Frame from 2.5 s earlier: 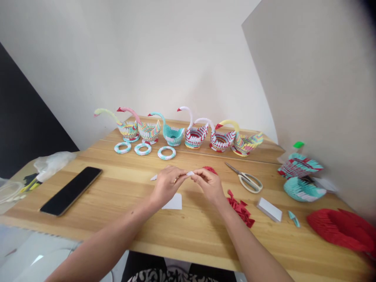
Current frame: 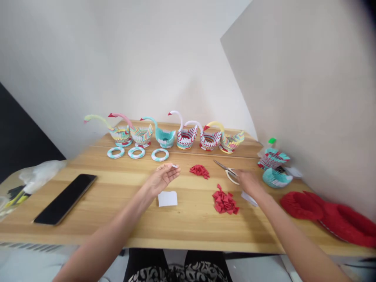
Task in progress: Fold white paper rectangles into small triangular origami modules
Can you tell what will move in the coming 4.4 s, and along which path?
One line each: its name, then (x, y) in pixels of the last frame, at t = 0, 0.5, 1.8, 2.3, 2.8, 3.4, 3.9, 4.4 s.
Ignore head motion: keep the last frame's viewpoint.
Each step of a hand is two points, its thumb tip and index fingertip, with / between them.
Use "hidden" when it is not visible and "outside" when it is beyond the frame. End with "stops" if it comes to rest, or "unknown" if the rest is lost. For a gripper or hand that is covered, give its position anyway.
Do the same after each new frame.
white-handled scissors: (229, 172) (223, 172) (198, 192) stops
left hand: (173, 165)/(171, 167) (171, 162)/(171, 163) (175, 167)/(178, 167) (175, 166)/(178, 166) (177, 167)/(179, 167) stops
right hand: (235, 175)/(232, 173) (230, 180)/(224, 169) (205, 200)/(198, 189) (206, 199)/(200, 187) (206, 198)/(200, 186) (200, 197)/(194, 189) (202, 199)/(196, 191) (202, 198)/(194, 188)

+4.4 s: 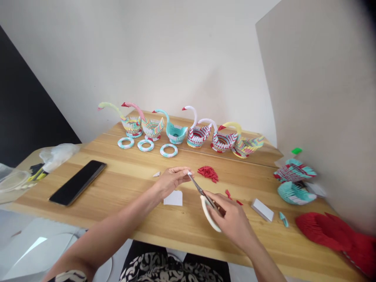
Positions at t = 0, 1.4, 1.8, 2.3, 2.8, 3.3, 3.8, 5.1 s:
white-handled scissors: (205, 199) (249, 179) stops
white folded paper module: (189, 173) (189, 172) (192, 174) (193, 172) (197, 176) stops
left hand: (189, 171)/(190, 170) (189, 171)/(189, 171) (192, 175)/(193, 176) (192, 173)/(193, 176) (194, 177)/(195, 180) stops
right hand: (210, 205)/(202, 192) (192, 177)/(190, 175) (197, 176)/(194, 177) (196, 175)/(195, 173) (198, 176)/(196, 178) stops

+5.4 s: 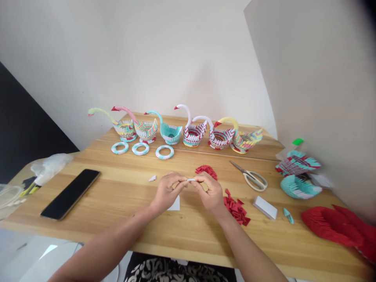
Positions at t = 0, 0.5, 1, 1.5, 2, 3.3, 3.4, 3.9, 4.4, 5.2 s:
white-handled scissors: (250, 176) (250, 176) (250, 176) (250, 176) (250, 176) (211, 205) (210, 206) (208, 205) (208, 207) (206, 207)
white folded paper module: (191, 179) (190, 181) (190, 180) (189, 179) (184, 178) (183, 177) (182, 178) (183, 179) (181, 177) (182, 179)
left hand: (188, 181)/(188, 186) (188, 182)/(188, 188) (187, 180)/(187, 187) (188, 178)/(188, 185) (183, 176)/(183, 179) stops
right hand: (193, 181)/(191, 183) (193, 182)/(191, 184) (192, 183)/(191, 185) (195, 183)/(190, 182) (190, 184)/(183, 181) (218, 215)/(209, 200) (217, 216)/(207, 199) (217, 216)/(207, 198) (215, 216)/(206, 202) (214, 217)/(205, 202)

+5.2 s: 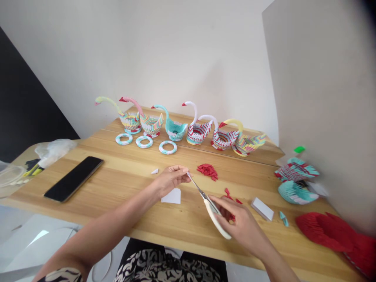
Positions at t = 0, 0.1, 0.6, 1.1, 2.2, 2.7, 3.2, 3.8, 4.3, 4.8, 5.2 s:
white-handled scissors: (207, 202) (207, 202) (209, 201) (208, 201) (250, 175) stops
white folded paper module: (188, 173) (188, 173) (187, 171) (188, 173) (172, 174) stops
white folded paper module: (155, 172) (155, 172) (155, 172) (155, 172) (156, 171) hidden hidden (165, 173) stops
white paper rectangle: hidden hidden hidden hidden hidden hidden (170, 194) (171, 192) (180, 181) (190, 181) (188, 181)
left hand: (189, 170)/(188, 173) (189, 170)/(188, 172) (187, 168)/(187, 171) (190, 171)/(188, 172) (166, 162)/(167, 162) (167, 163)/(170, 161) (176, 164)/(180, 162) (175, 162)/(180, 162) (178, 165)/(182, 167) (172, 167)/(172, 167) (168, 178)/(172, 176)
right hand: (215, 212)/(207, 198) (215, 212)/(207, 196) (217, 211)/(209, 196) (214, 212)/(205, 199) (224, 195)/(218, 188) (192, 206)/(187, 198) (172, 203)/(169, 195) (173, 200)/(170, 193) (186, 184)/(182, 184) (193, 180)/(193, 177) (192, 181)/(188, 180)

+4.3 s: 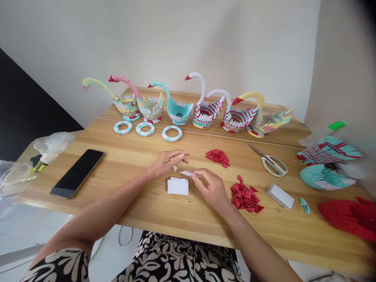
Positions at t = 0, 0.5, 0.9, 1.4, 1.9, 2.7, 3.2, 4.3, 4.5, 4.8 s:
white paper rectangle: (187, 173) (199, 172) (196, 173) (195, 174) (195, 174) stops
left hand: (184, 155)/(189, 157) (177, 157)/(177, 156) (174, 168)/(178, 166) (178, 165)/(175, 167) (179, 160)/(177, 162) (191, 168)/(184, 174) (192, 171)/(188, 178) (194, 175)/(195, 175) stops
right hand: (194, 177)/(190, 176) (203, 172)/(202, 168) (201, 173)/(197, 172) (200, 175)/(195, 173) (200, 175)/(195, 172) (205, 175)/(200, 171) (201, 178)/(200, 181) (201, 175)/(199, 171) stops

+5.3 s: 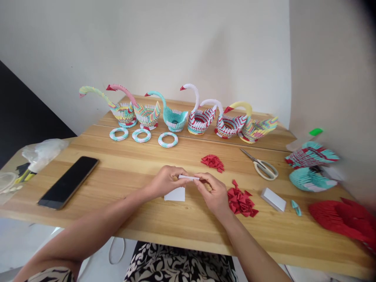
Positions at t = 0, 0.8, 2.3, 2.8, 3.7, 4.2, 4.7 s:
white paper rectangle: (189, 178) (189, 178) (190, 173) (184, 165) (191, 175) stops
left hand: (191, 180)/(190, 181) (189, 180)/(189, 181) (191, 173)/(184, 178) (183, 165)/(177, 172) (187, 175)/(185, 182) (189, 176)/(187, 185) (191, 180)/(189, 183)
right hand: (196, 180)/(193, 177) (196, 180)/(194, 177) (195, 180)/(193, 172) (199, 181)/(197, 170) (194, 175)/(193, 178) (195, 177)/(192, 172) (194, 177)/(193, 178)

